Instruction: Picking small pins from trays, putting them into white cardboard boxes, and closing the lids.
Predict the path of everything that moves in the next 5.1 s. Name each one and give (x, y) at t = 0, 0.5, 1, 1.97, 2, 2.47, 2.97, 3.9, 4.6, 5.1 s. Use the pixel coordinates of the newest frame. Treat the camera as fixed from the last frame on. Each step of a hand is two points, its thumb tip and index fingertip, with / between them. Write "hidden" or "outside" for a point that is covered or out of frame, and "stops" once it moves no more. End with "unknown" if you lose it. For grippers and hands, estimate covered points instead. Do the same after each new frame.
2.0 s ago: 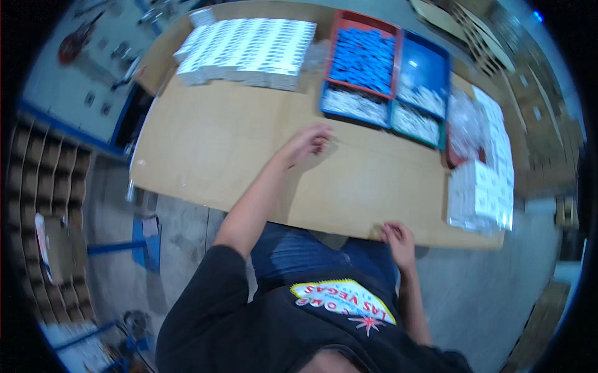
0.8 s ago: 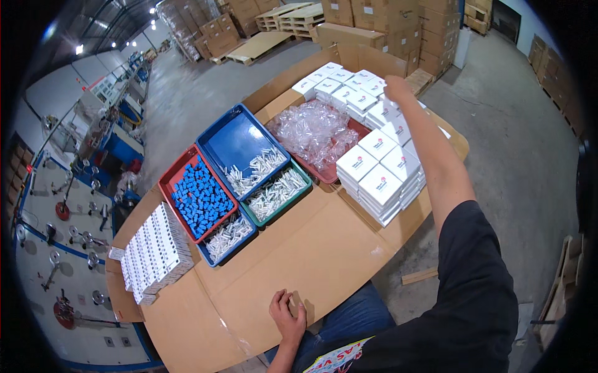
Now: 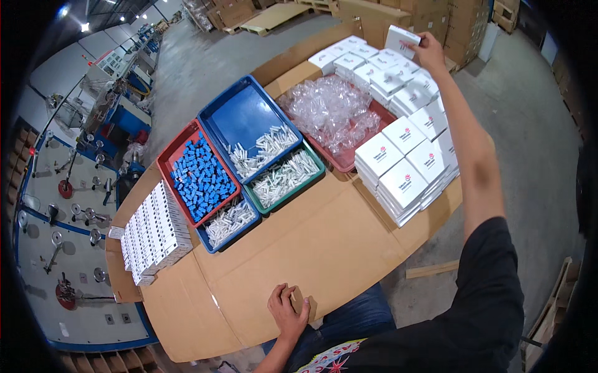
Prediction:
white square box base: (402, 42) (362, 242) (286, 317) (290, 309) (289, 309) (282, 309) (278, 308) (280, 306) (280, 307) (283, 303)
white square box lid: (404, 39) (371, 243) (296, 316) (296, 309) (296, 309) (288, 308) (283, 307) (288, 306) (285, 305) (290, 303)
left hand: (304, 300)/(292, 289) (300, 281)/(313, 266) (263, 309)/(300, 290) (281, 302)/(299, 289) (281, 302)/(299, 289) (275, 303)/(296, 287) (270, 303)/(288, 284) (267, 307)/(281, 286) (275, 304)/(297, 293) (274, 306)/(297, 285)
right hand: (401, 46)/(409, 41) (371, 237)/(365, 208) (299, 321)/(281, 298) (297, 339)/(286, 300) (296, 339)/(285, 300) (291, 337)/(277, 300) (290, 334)/(274, 298) (282, 321)/(275, 295) (280, 327)/(274, 296) (289, 311)/(277, 287)

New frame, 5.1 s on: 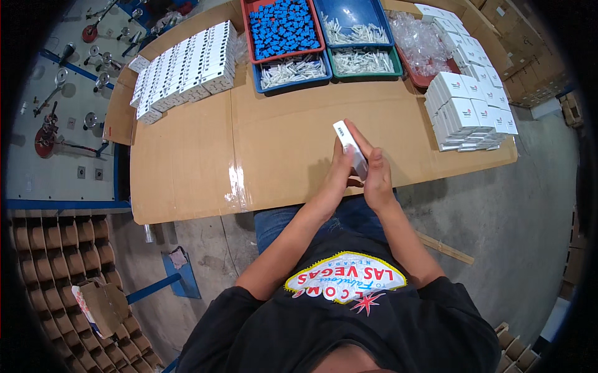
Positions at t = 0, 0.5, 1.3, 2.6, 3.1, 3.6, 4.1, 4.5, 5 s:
white square box base: (349, 146) (335, 156) (332, 149) (332, 156) (323, 163) (319, 188) (318, 162) (333, 165) (331, 170)
white square box lid: (356, 149) (342, 157) (338, 150) (337, 155) (329, 160) (327, 179) (323, 158) (338, 163) (336, 160)
left hand: (343, 142)/(359, 142) (315, 139)/(345, 140) (326, 143)/(334, 133) (346, 179)/(321, 123) (319, 187)/(315, 136) (321, 219)/(310, 151) (291, 140)/(313, 128) (320, 142)/(345, 145) (317, 143)/(338, 147)
right hand: (363, 149)/(349, 128) (335, 179)/(339, 137) (335, 168)/(341, 129) (330, 164)/(333, 136) (326, 168)/(325, 144) (331, 186)/(323, 153) (326, 194)/(331, 148) (325, 191)/(333, 141) (338, 180)/(333, 140)

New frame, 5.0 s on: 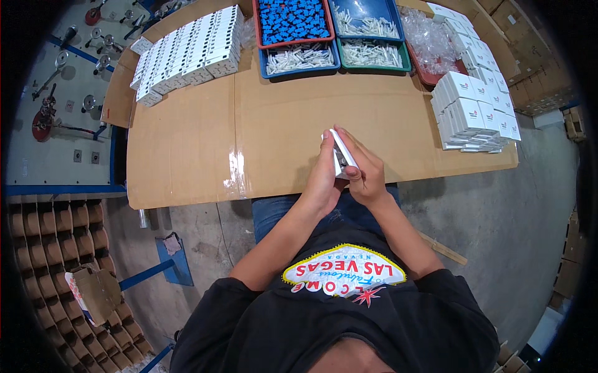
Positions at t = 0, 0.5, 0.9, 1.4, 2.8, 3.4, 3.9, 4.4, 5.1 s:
white square box base: (338, 159) (348, 160) (327, 154) (311, 140) (310, 134) stops
white square box lid: (345, 150) (368, 140) (371, 145) (361, 136) (371, 129) stops
small clear plastic bag: hidden hidden hidden hidden hidden hidden (458, 41) (373, 153) (347, 150)
left hand: (325, 132)/(346, 138) (327, 135)/(349, 137) (329, 153)/(316, 129) (311, 160)/(292, 127) (317, 159)/(293, 127) (315, 163)/(291, 131) (303, 150)/(288, 130) (368, 135)/(365, 134) (338, 128)/(338, 132)
right hand: (346, 170)/(342, 129) (387, 146)/(356, 124) (377, 139)/(379, 127) (362, 137)/(358, 122) (456, 42)/(456, 41) (460, 36)/(462, 36) (459, 35)/(457, 34) (388, 146)/(385, 144) (357, 135)/(353, 139)

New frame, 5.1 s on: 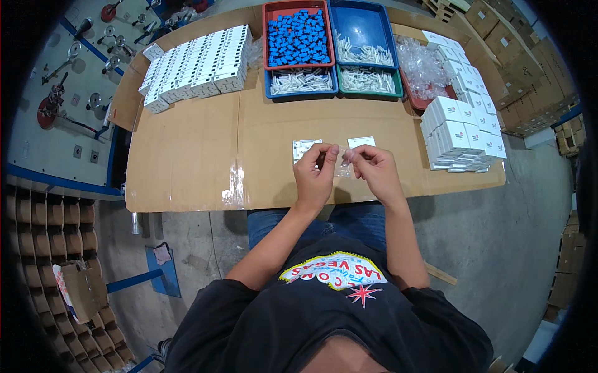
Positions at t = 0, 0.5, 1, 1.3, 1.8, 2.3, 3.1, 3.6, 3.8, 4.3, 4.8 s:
small clear plastic bag: (341, 166) (330, 167) (325, 161) (320, 160) (329, 149) (336, 158) (334, 152) (327, 162) (326, 160) (320, 159) (317, 158)
left hand: (333, 146)/(333, 150) (326, 142)/(329, 146) (315, 139)/(321, 145) (307, 138)/(315, 142) (327, 160)/(324, 154) (331, 165)/(330, 161) (330, 164)/(326, 164) (316, 154)/(324, 152) (313, 152)/(319, 150) (304, 151)/(310, 149) (303, 150)/(306, 149)
right hand: (350, 153)/(346, 157) (338, 165)/(336, 166) (334, 167)/(331, 170) (328, 166)/(325, 166) (338, 159)/(334, 161) (339, 160)/(335, 163) (342, 157)/(345, 153) (334, 162)/(334, 151) (332, 161)/(334, 151) (330, 165)/(326, 157) (331, 163)/(327, 155)

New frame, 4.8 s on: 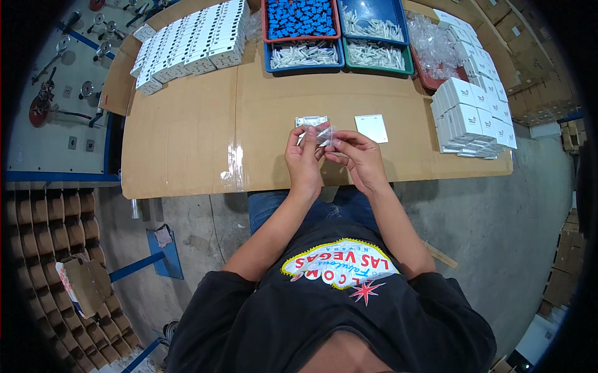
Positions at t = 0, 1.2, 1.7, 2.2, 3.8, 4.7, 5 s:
small clear plastic bag: (322, 136) (328, 146) (298, 137) (294, 142) (290, 136) (294, 138) (282, 135)
small white pin: hidden hidden hidden hidden (313, 98) (303, 124) hidden
left hand: (307, 128)/(311, 127) (334, 156)/(331, 131) (309, 140)/(300, 128) (302, 144)/(293, 134) (302, 137)/(291, 123) (303, 139)/(294, 125) (263, 129)/(286, 120)
right hand: (338, 142)/(333, 133) (338, 145)/(338, 143) (346, 107)/(343, 105) (317, 56)/(311, 51) (312, 93)/(310, 90) (309, 123)/(310, 120) (340, 115)/(339, 115)

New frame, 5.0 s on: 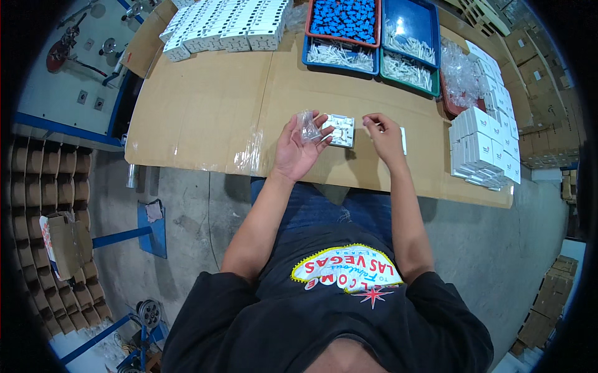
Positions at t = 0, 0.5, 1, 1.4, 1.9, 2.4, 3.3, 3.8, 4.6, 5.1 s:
small clear plastic bag: (308, 128) (313, 142) (317, 139) (325, 142) (320, 140) (318, 146) (317, 143) (315, 146) (322, 140) (320, 142)
small white pin: hidden hidden (407, 70) (336, 127) (323, 131) hidden hidden hidden hidden hidden
small white pin: hidden hidden hidden hidden hidden hidden hidden hidden (330, 128) (322, 136)
left hand: (291, 117)/(315, 114) (301, 129)/(324, 132) (304, 127)/(326, 128) (314, 134)/(333, 134) (313, 133)/(329, 133) (313, 135)/(328, 135) (309, 134)/(328, 136) (305, 139)/(325, 141) (311, 131)/(332, 137) (312, 132)/(328, 137)
right hand: (365, 120)/(363, 120) (399, 74)/(399, 70) (401, 67)/(403, 65) (341, 123)/(340, 120) (326, 126)/(327, 126) (311, 134)/(319, 136) (404, 54)/(403, 52) (399, 43)/(400, 44) (335, 124)/(334, 120) (329, 133)/(325, 127)

